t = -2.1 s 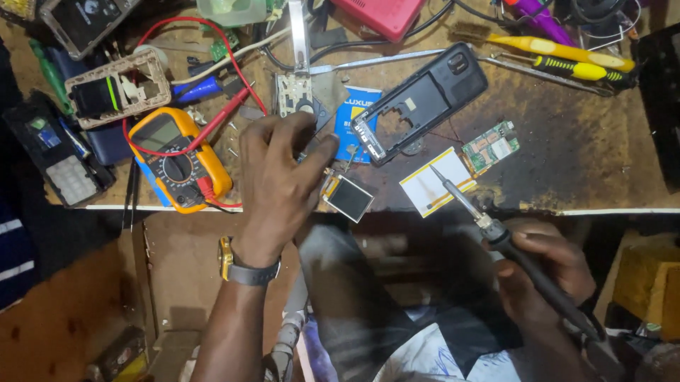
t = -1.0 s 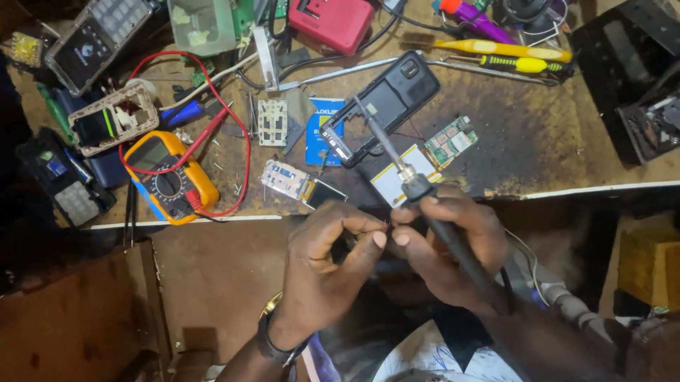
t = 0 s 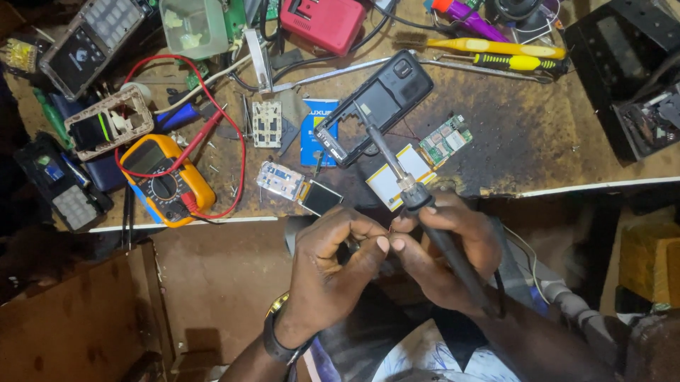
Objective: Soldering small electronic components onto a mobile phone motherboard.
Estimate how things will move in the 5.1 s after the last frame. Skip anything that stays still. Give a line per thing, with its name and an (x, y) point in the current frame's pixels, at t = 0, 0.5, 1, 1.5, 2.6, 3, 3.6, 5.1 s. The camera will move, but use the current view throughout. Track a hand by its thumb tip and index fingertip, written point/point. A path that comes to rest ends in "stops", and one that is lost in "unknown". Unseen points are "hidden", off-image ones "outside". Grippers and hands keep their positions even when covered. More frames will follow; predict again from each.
black-handled soldering iron: (428, 212) (438, 203) (410, 247) (396, 260) (331, 252) (330, 250) (331, 249) (341, 250)
small round speaker with thin wires: (350, 245) (348, 245) (312, 249) (284, 252) (247, 243) stops
left hand: (386, 236)/(383, 244) (379, 236)/(381, 244) (276, 237)/(280, 233) (292, 230)/(298, 223) (244, 218)/(247, 222) (246, 216)/(249, 220) (245, 217)/(249, 218) (251, 219)/(251, 228)
right hand: (397, 240)/(424, 214) (415, 234)/(444, 208) (411, 272)/(417, 235) (394, 282)/(399, 252) (324, 264)/(325, 247) (321, 263)/(322, 246) (326, 261)/(325, 245) (333, 259)/(337, 242)

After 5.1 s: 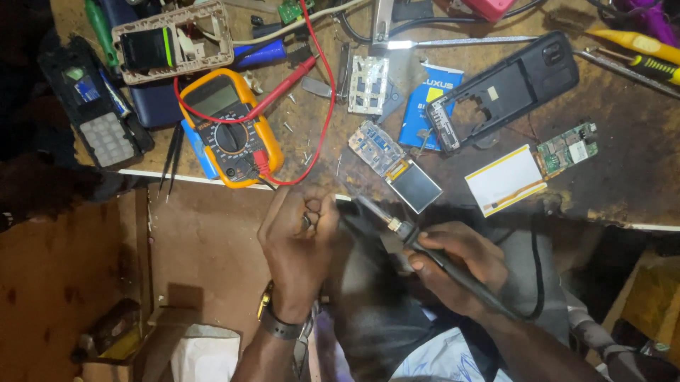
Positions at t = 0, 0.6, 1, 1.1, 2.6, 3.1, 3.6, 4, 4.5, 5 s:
black-handled soldering iron: (428, 250) (423, 248) (423, 249) (422, 248) (441, 260) (491, 236) (459, 211) (463, 205) (475, 216) (475, 219)
phone motherboard with small black screen: (395, 167) (395, 167) (395, 167) (395, 167) (395, 167) (402, 169) (394, 174) (388, 179) stops
left hand: (325, 195)/(324, 205) (318, 198)/(325, 203) (324, 197)/(328, 204) (321, 199)/(327, 203) (322, 198)/(328, 199) (376, 174)/(380, 173) (389, 168)/(386, 160) (367, 176)/(365, 177) (416, 227)/(416, 225) (419, 232)/(428, 222)
right hand: (417, 259)/(424, 241) (412, 260)/(419, 241) (414, 260)/(417, 240) (411, 262)/(417, 242) (435, 275)/(447, 254) (441, 246)/(480, 258) (424, 218)/(440, 219) (436, 211)/(444, 212) (424, 234)/(457, 228) (432, 237)/(450, 229)

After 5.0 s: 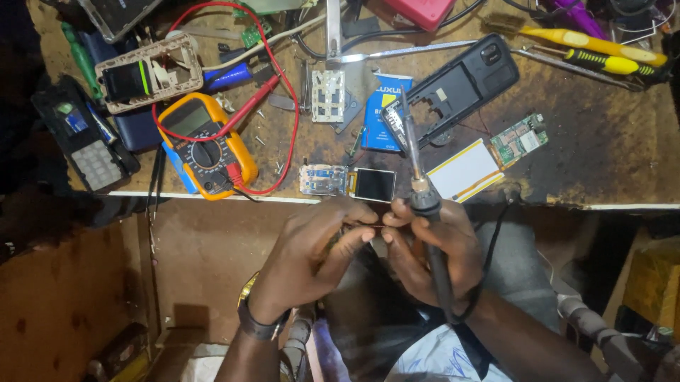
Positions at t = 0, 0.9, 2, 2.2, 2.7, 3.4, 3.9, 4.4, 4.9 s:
black-handled soldering iron: (427, 212) (474, 227) (446, 231) (446, 217) (483, 234) (484, 217) (470, 213) (466, 209) (452, 212)
small round speaker with thin wires: hidden (401, 218) (355, 217) (350, 210) (340, 180) (326, 140) (322, 133) (331, 136) (333, 135)
left hand: (370, 228)/(377, 218) (375, 227)/(381, 201) (381, 250)/(377, 240) (374, 239)/(369, 230) (327, 177)/(326, 174) (340, 158)/(339, 155) (329, 152)/(333, 152) (337, 149)/(339, 154) (339, 149)/(341, 153)
right hand: (393, 233)/(403, 223) (425, 253)/(471, 241) (406, 265)/(442, 238) (410, 255)/(445, 227) (484, 262)/(494, 226) (468, 225)/(476, 201) (453, 226)/(460, 199) (443, 217)/(453, 194) (431, 221)/(437, 197)

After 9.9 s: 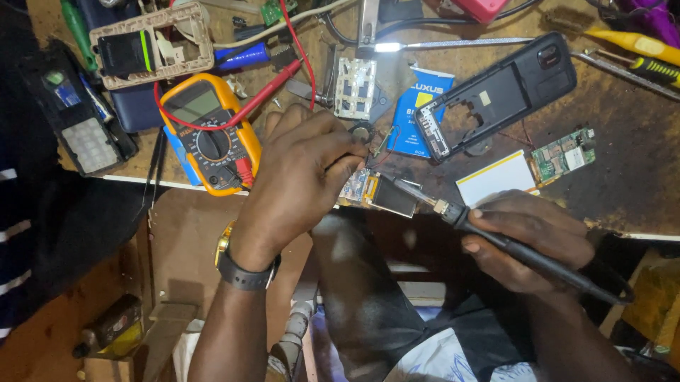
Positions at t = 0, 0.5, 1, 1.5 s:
left hand: (364, 154)/(364, 156) (363, 147)/(382, 147) (362, 157)/(373, 153) (369, 156)/(368, 154)

